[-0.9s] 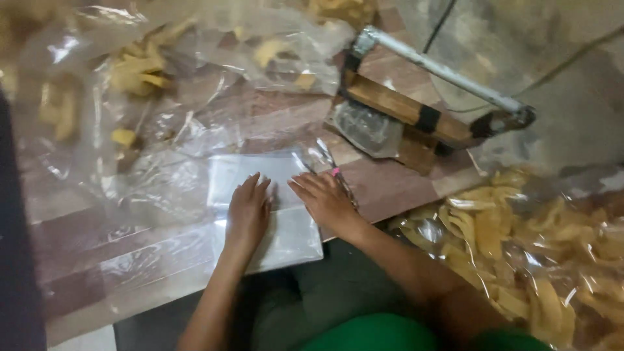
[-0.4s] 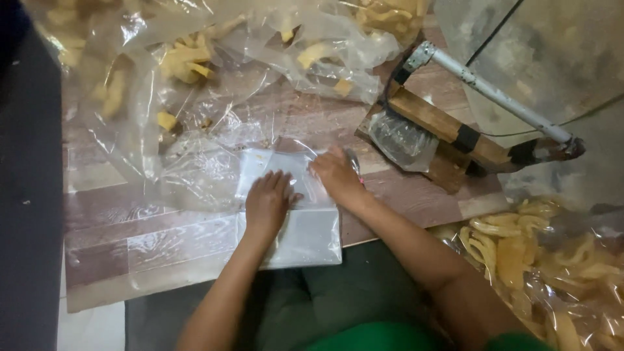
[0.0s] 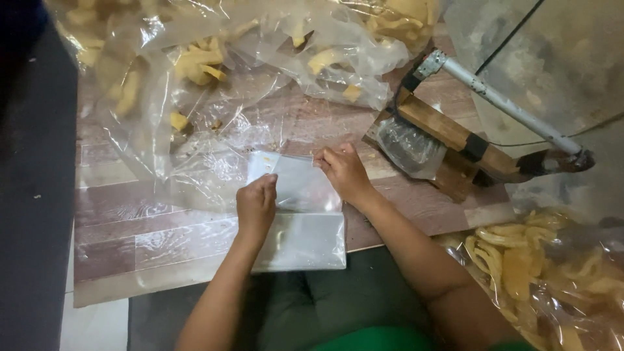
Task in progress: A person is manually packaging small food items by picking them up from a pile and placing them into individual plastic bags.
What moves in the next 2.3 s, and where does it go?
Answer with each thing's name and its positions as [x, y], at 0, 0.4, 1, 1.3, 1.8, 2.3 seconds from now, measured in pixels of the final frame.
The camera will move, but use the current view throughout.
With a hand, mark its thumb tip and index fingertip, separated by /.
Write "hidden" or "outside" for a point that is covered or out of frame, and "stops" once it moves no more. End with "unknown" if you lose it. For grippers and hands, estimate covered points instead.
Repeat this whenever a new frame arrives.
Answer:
metal tongs with pink band: [362, 182] [362, 182] [350, 189] [351, 157] [236, 73] [297, 131]
bunch of yellow chips: [201, 63] [201, 63] [201, 63] [201, 63] [201, 63] [262, 122]
left hand: [271, 175]/[275, 196] [308, 196]/[300, 206] [294, 182]/[295, 171] [282, 176]/[284, 166] stops
right hand: [316, 160]/[317, 161] [303, 215]/[317, 210] [342, 207]/[360, 171] [344, 175]/[351, 142] [230, 98]/[230, 76] [298, 142]/[292, 118]

